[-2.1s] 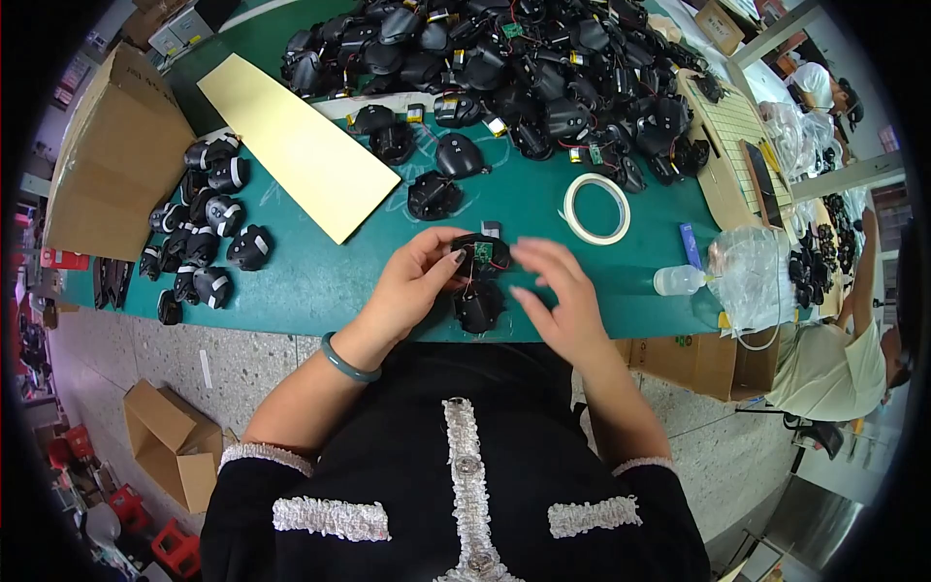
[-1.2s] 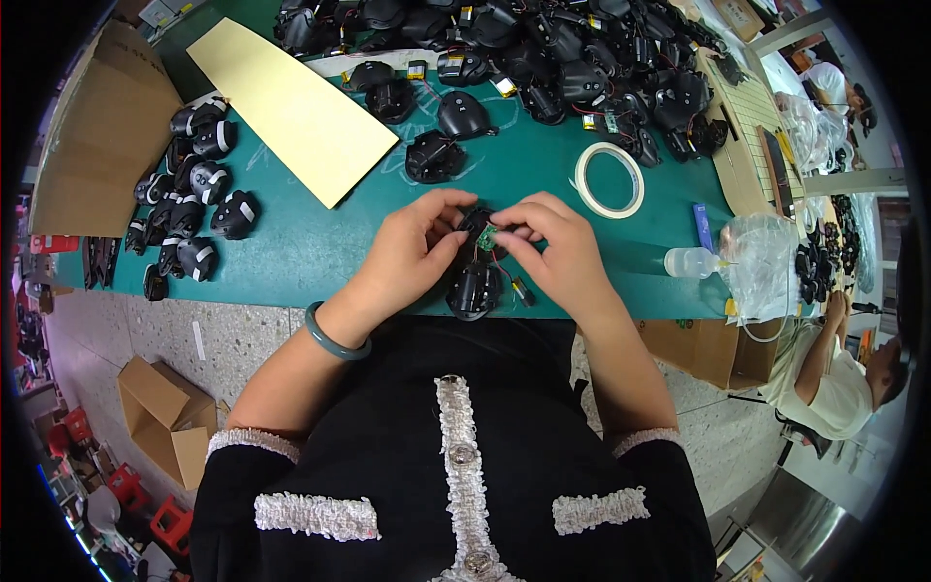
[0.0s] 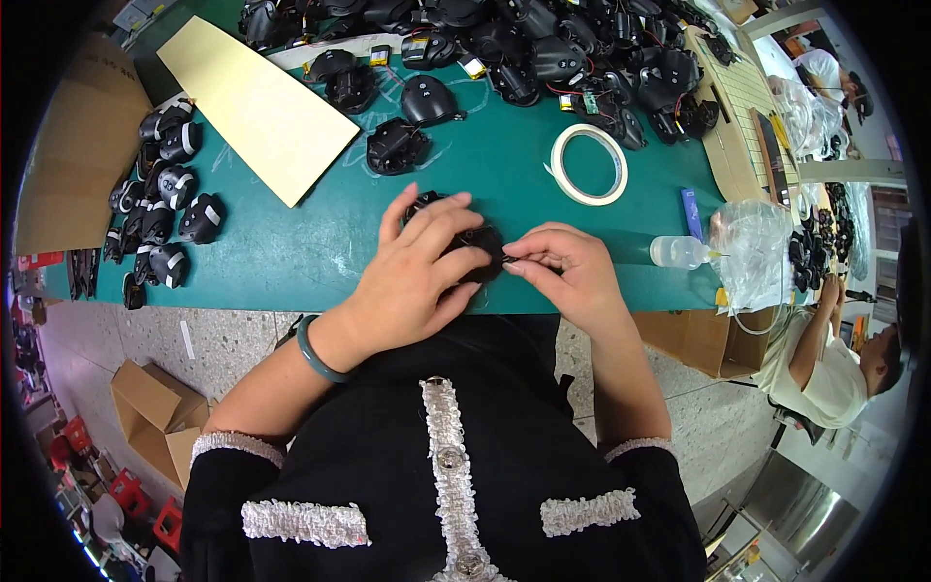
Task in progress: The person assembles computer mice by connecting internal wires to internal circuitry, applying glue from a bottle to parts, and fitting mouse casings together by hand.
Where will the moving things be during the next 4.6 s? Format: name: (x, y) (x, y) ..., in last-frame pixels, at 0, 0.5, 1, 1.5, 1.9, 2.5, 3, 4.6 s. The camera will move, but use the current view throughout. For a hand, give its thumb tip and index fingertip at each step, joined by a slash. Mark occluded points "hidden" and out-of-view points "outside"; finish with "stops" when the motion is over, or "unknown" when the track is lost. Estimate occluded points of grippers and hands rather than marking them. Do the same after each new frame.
right hand: (517, 264)/(510, 252) (509, 238)/(501, 232) (506, 248)/(499, 242) (509, 261)/(513, 250) (510, 261)/(514, 249) (512, 256)/(508, 244) (515, 261)/(511, 255) (515, 269)/(514, 257)

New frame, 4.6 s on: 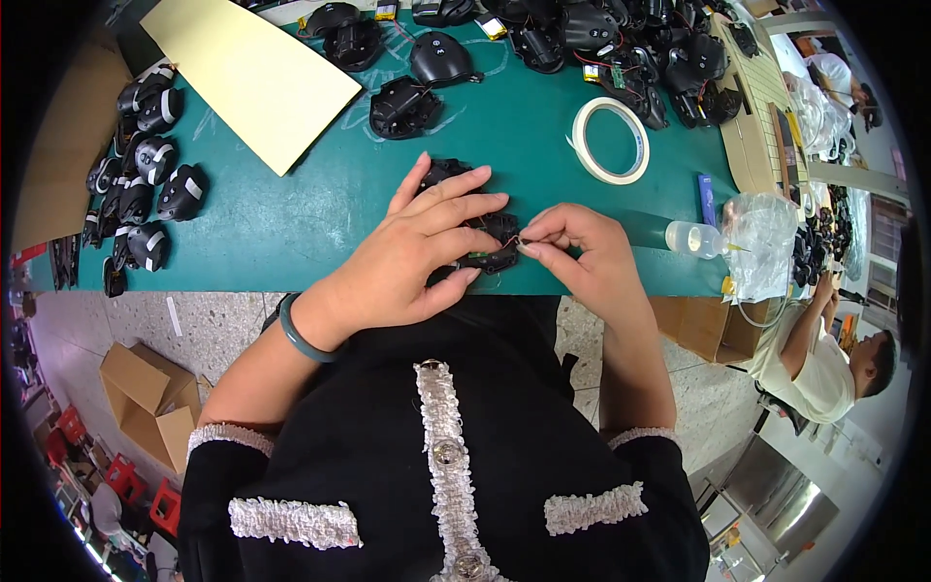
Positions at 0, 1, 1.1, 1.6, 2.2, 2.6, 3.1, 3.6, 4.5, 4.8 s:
black mouse casing with wired circuit board and battery: (489, 236) (493, 235) (490, 238) (481, 247) (480, 247) (479, 245) (480, 248) (483, 253) (471, 225) (460, 227)
left hand: (465, 272)/(490, 252) (481, 253)/(476, 245) (488, 262)/(480, 243) (484, 282)/(480, 245) (488, 286)/(480, 245) (484, 281)/(480, 245) (490, 289)/(480, 248) (490, 289)/(478, 250) (479, 245)/(493, 205) (478, 249)/(482, 217)

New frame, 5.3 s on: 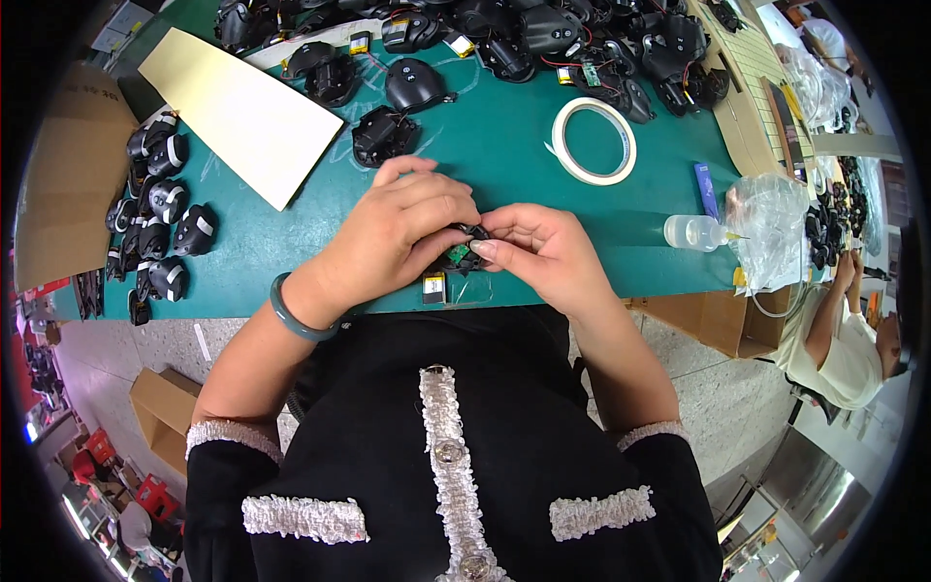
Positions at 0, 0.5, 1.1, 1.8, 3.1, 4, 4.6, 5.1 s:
black mouse casing with wired circuit board and battery: (463, 249) (462, 253) (464, 239) (482, 237) (481, 245) (462, 248) (460, 250) (468, 248)
left hand: (463, 240)/(473, 219) (462, 238)/(475, 218) (422, 263)/(412, 213) (428, 276)/(433, 236) (482, 290)/(456, 264) (425, 230)/(457, 191) (445, 276)/(448, 221) (441, 272)/(454, 262)
right hand: (478, 245)/(471, 228) (477, 243)/(468, 227) (479, 223)/(489, 230) (512, 258)/(511, 231) (527, 277)/(533, 245) (484, 280)/(482, 267) (484, 272)/(490, 249) (506, 275)/(500, 246)

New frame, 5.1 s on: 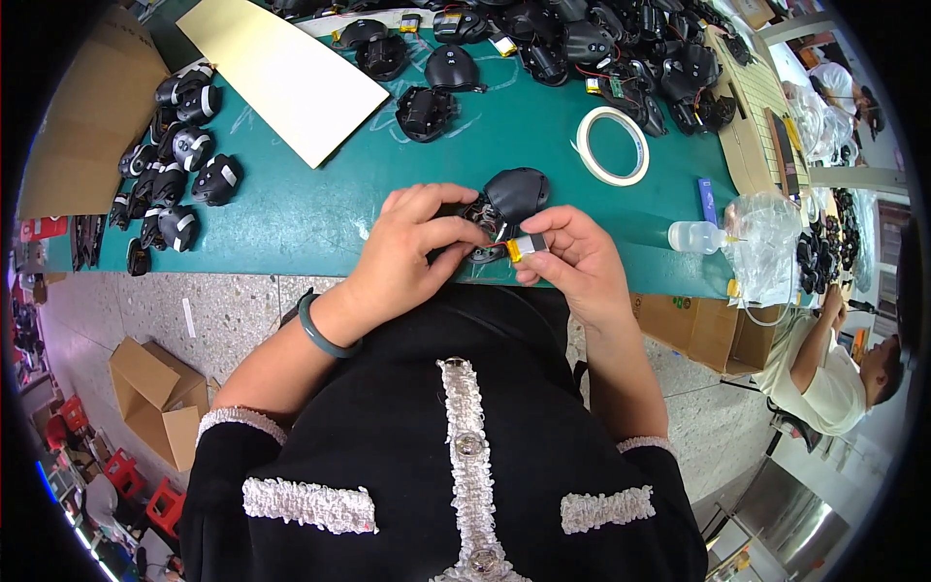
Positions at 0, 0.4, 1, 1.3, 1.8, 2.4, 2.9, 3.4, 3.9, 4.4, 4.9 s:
left hand: (460, 250)/(477, 240) (451, 249)/(462, 250) (456, 246)/(451, 221) (455, 244)/(456, 225) (450, 239)/(446, 215) (451, 237)/(447, 226) (451, 239)/(445, 219) (453, 238)/(451, 214) (453, 236)/(454, 212) (450, 239)/(471, 222) (449, 235)/(482, 225)
right hand: (525, 257)/(521, 230) (508, 240)/(513, 219) (493, 230)/(504, 213) (502, 220)/(511, 207) (512, 223)/(517, 211) (496, 218)/(503, 210) (499, 217)/(510, 212) (498, 217)/(503, 207) (497, 215)/(504, 209) (498, 201)/(505, 192) (503, 206)/(507, 198)

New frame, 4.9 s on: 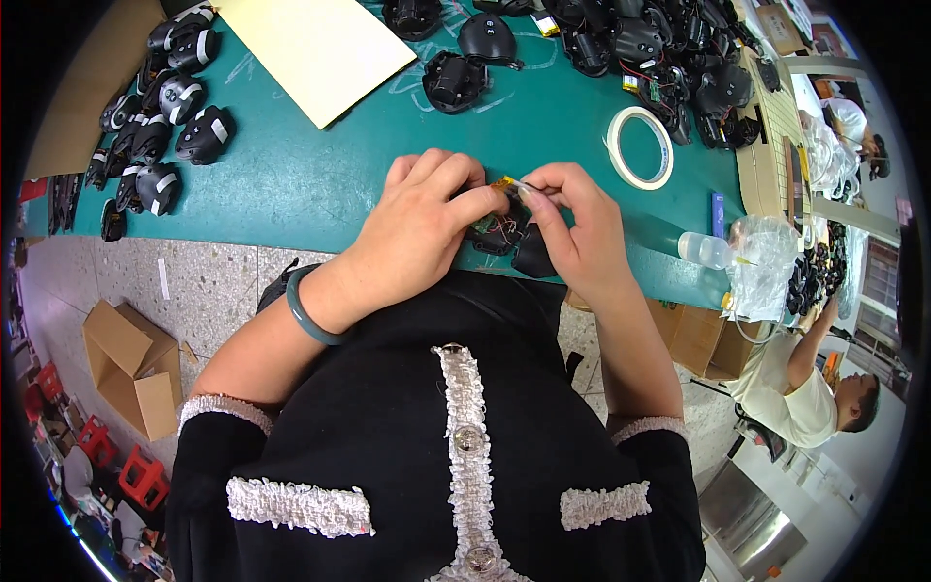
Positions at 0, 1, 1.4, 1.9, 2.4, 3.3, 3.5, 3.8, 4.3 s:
black mouse casing with wired circuit board and battery: (499, 226) (494, 224) (493, 224) (496, 224) (498, 226) (503, 232) (506, 235) (505, 245) (481, 237)
left hand: (461, 216)/(499, 211) (467, 215)/(470, 200) (471, 214)/(472, 195) (470, 217)/(475, 201) (474, 226)/(484, 211) (513, 251)/(503, 217) (509, 242)/(506, 216) (502, 242)/(511, 228) (468, 219)/(485, 214)
right hand: (525, 194)/(530, 185) (517, 216)/(528, 212) (520, 214)/(531, 209) (517, 214)/(523, 208) (519, 216)/(517, 201) (513, 230)/(520, 203) (511, 238)/(522, 209) (507, 254)/(518, 214) (604, 279)/(647, 253)

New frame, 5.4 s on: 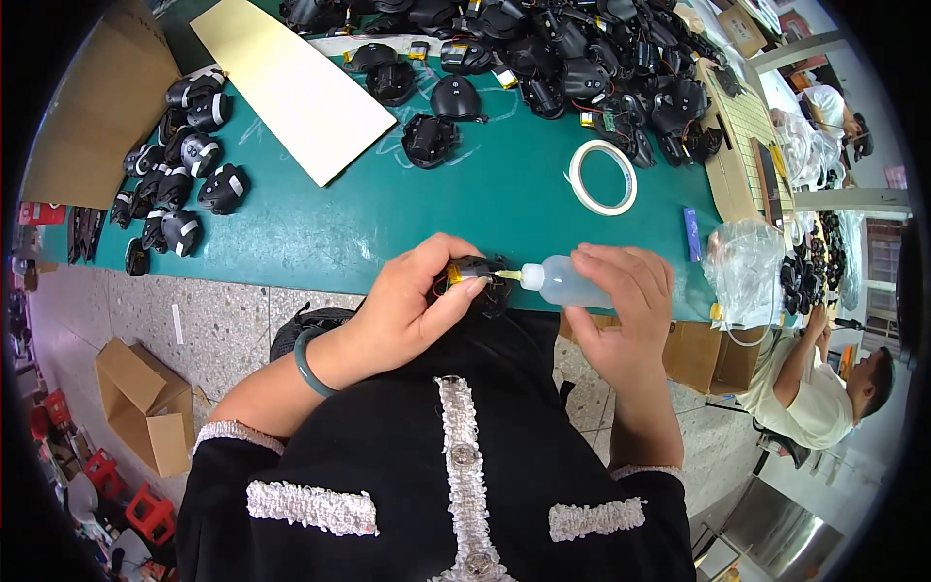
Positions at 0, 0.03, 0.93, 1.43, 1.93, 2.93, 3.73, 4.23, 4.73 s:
black mouse casing with wired circuit board and battery: (477, 285) (477, 285) (477, 282) (478, 283) (478, 278) (472, 271) (470, 270) (481, 272) (494, 262)
translucent plastic glue bottle: (570, 281) (570, 281) (572, 281) (571, 283) (581, 284) hidden (561, 309) (667, 273) (662, 280)
left hand: (477, 286)/(473, 265) (477, 287)/(474, 266) (481, 283)/(472, 260) (479, 282)/(473, 260) (474, 273)/(468, 260) (469, 255)/(470, 258) (469, 257)/(470, 257) (460, 244)/(477, 252) (467, 251)/(482, 248)

